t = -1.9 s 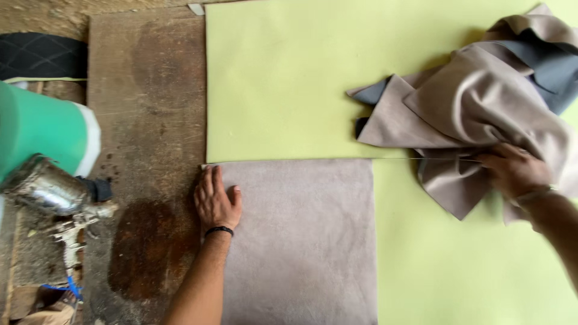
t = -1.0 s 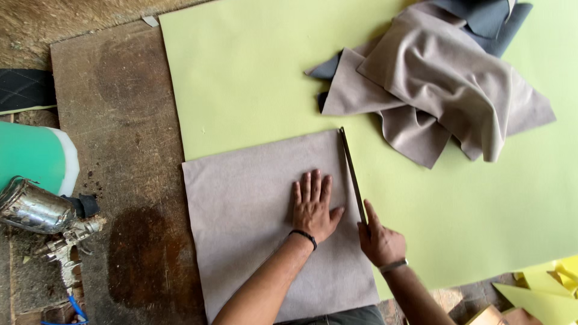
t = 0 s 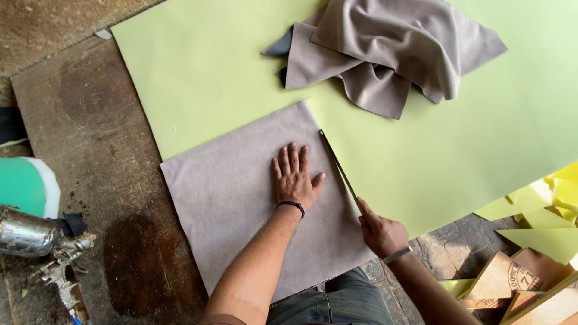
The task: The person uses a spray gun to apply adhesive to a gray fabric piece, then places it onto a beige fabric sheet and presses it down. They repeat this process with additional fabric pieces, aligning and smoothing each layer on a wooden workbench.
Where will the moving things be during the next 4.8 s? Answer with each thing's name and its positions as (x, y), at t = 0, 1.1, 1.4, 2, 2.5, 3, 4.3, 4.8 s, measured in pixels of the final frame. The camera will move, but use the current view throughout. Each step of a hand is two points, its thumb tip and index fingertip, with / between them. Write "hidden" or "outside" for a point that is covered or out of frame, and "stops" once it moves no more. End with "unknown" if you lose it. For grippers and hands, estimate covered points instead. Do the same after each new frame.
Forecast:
long flat metal blade: (341, 172) (423, 320) (434, 212) (396, 187) stops
beige fabric square with gray backing: (264, 203) (264, 203) (271, 211) (254, 243) (269, 247) (300, 228) stops
metal spray gun: (50, 253) (50, 253) (50, 253) (50, 253) (50, 253) (50, 253) (91, 240) (186, 217)
left hand: (322, 172)/(303, 143) (332, 248)/(315, 223) (229, 274)/(194, 279) (193, 305)/(178, 305) (246, 275)/(240, 276) (288, 263)/(285, 254) (99, 314)/(83, 303) outside/(186, 314)
right hand: (359, 213)/(356, 196) outside (432, 250)/(449, 227) (351, 261)/(356, 235) (343, 246)/(345, 231) (330, 211)/(338, 189) (227, 270)/(229, 252) (189, 299)/(192, 262)

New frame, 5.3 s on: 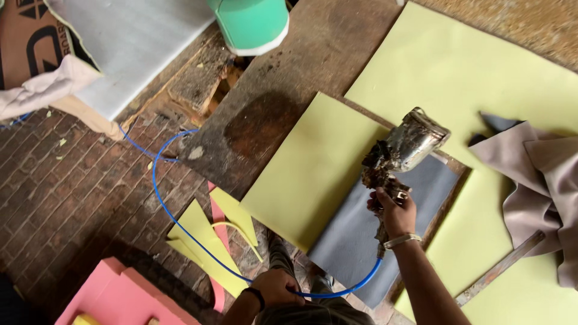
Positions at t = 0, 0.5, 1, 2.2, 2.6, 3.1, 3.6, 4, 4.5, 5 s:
metal spray gun: (397, 162) (425, 139) (401, 110) (355, 211) (364, 193) (405, 172) (426, 151) (415, 167) (326, 145) (269, 65)
blue air hose: (203, 248) (194, 245) (187, 249) (205, 258) (196, 253) (199, 249) (188, 258) (176, 252) (124, 228) (185, 174)
left hand: (299, 306)/(290, 298) (294, 278)/(282, 275) (285, 269)/(277, 268) (311, 323)/(303, 313) (304, 308)/(296, 300) (311, 299)/(302, 291) (309, 285)/(302, 280) (299, 284)/(292, 279) (213, 250)/(211, 247) (180, 161)/(184, 162)
right hand: (380, 191)/(383, 185) (401, 164)/(407, 163) (380, 139)/(385, 135) (366, 252)/(365, 228) (371, 233)/(370, 211) (396, 216)/(402, 204) (407, 194)/(418, 177) (400, 206)/(407, 191) (311, 178)/(324, 168) (240, 79)/(266, 76)

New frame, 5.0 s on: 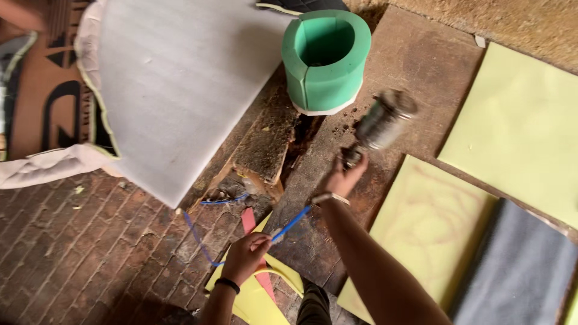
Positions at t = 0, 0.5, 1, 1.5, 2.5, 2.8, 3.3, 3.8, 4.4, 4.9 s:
beige fabric square with gray backing: (515, 275) (515, 275) (515, 275) (479, 284) (518, 303) (515, 309) (480, 297) (462, 281) (467, 279) (467, 278)
metal spray gun: (372, 135) (349, 120) (333, 121) stops
blue air hose: (262, 246) (263, 247) (256, 204) (217, 199) stops
left hand: (269, 245)/(269, 241) (266, 232)/(258, 217) (259, 211)/(253, 200) (395, 243)/(400, 234) outside/(534, 320) (457, 321)/(463, 309) (363, 293)/(354, 290) (352, 277)/(343, 279) (483, 324)/(488, 289) (418, 256)/(409, 222)
right hand: (338, 153)/(365, 146) (309, 144)/(345, 136) (362, 200)/(367, 191) (518, 319)/(525, 321) (554, 288)/(529, 275) outside (543, 232)/(534, 225) (508, 208)/(496, 201) (489, 226)/(480, 224) (459, 226)/(453, 225)

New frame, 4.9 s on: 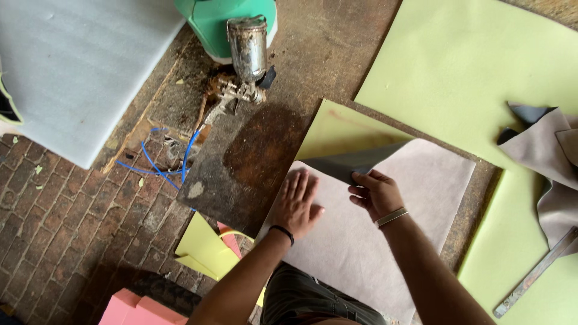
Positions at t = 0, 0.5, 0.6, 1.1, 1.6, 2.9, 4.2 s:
beige fabric square with gray backing: (370, 226) (382, 200) (382, 200) (382, 200) (382, 200) (338, 200) (336, 189)
metal spray gun: (244, 74) (244, 74) (244, 74) (244, 74) (244, 74) (244, 74) (444, 163)
blue air hose: (161, 170) (161, 170) (161, 170) (161, 170) (161, 170) (161, 170) (174, 202)
left hand: (327, 208)/(319, 176) (353, 156)/(363, 133) (353, 147)/(367, 124) (359, 139)/(362, 113) (368, 152)/(363, 123) (275, 213)/(277, 197) (326, 241)/(339, 206)
right hand: (357, 174)/(354, 174) (336, 145)/(338, 134) (337, 156)/(345, 136) (365, 147)/(386, 123) (375, 251)/(396, 224) (316, 204)/(326, 185) (379, 185)/(401, 176)

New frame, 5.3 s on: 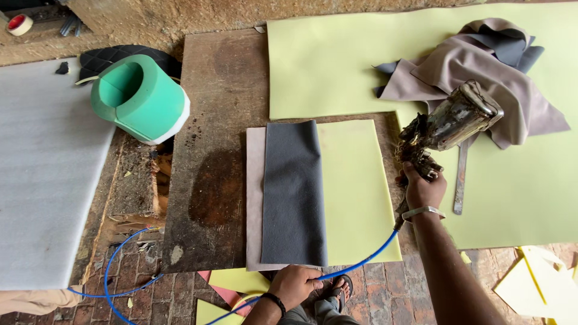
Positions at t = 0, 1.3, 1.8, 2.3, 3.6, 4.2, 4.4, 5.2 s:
beige fabric square with gray backing: (289, 194) (289, 194) (289, 194) (289, 194) (289, 194) (289, 194) (289, 194) (287, 178)
metal spray gun: (438, 135) (443, 181) (420, 207) (442, 232) (198, 163) (186, 146) (182, 146) (176, 127)
blue air hose: (235, 310) outside (188, 324) outside (112, 278) (153, 215) stops
left hand: (323, 283)/(322, 279) outside/(329, 316) outside outside (191, 216)/(191, 207) (168, 189)/(171, 175) (171, 194)/(162, 174) (296, 216)/(298, 191)
right hand: (407, 163)/(409, 165) (413, 223)/(427, 207) (402, 249)/(407, 233) (421, 272)/(424, 262) (181, 212)/(195, 179) (248, 218)/(253, 208) (245, 228)/(250, 208) (320, 224)/(318, 211)

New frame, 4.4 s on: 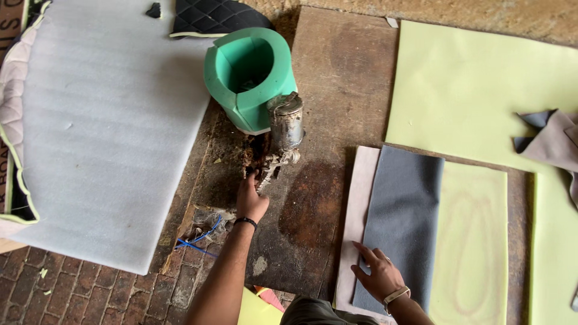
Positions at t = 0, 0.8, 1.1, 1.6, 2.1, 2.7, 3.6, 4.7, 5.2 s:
beige fabric square with gray backing: (395, 230) (416, 228) (426, 231) (407, 234) (406, 228) (406, 228) (406, 228) (406, 228) (429, 219)
yellow-green foam square: (470, 244) (470, 244) (470, 244) (470, 244) (470, 244) (470, 244) hidden hidden (511, 282)
metal spray gun: (282, 144) (303, 132) stops
left hand: (260, 195)/(253, 170) (409, 267)/(417, 241) (448, 270)/(444, 248) (523, 322)/(528, 288) (491, 313)/(484, 273) (451, 229)/(436, 207) (400, 170)/(387, 143) (394, 186)/(384, 156) (449, 321)/(463, 281)
right hand: (352, 267)/(356, 242) (475, 313)/(475, 296) (508, 316)/(517, 300) outside/(535, 324) outside (483, 309)/(481, 299) (475, 172)/(500, 151) (461, 289)/(498, 296) (472, 296)/(464, 292)

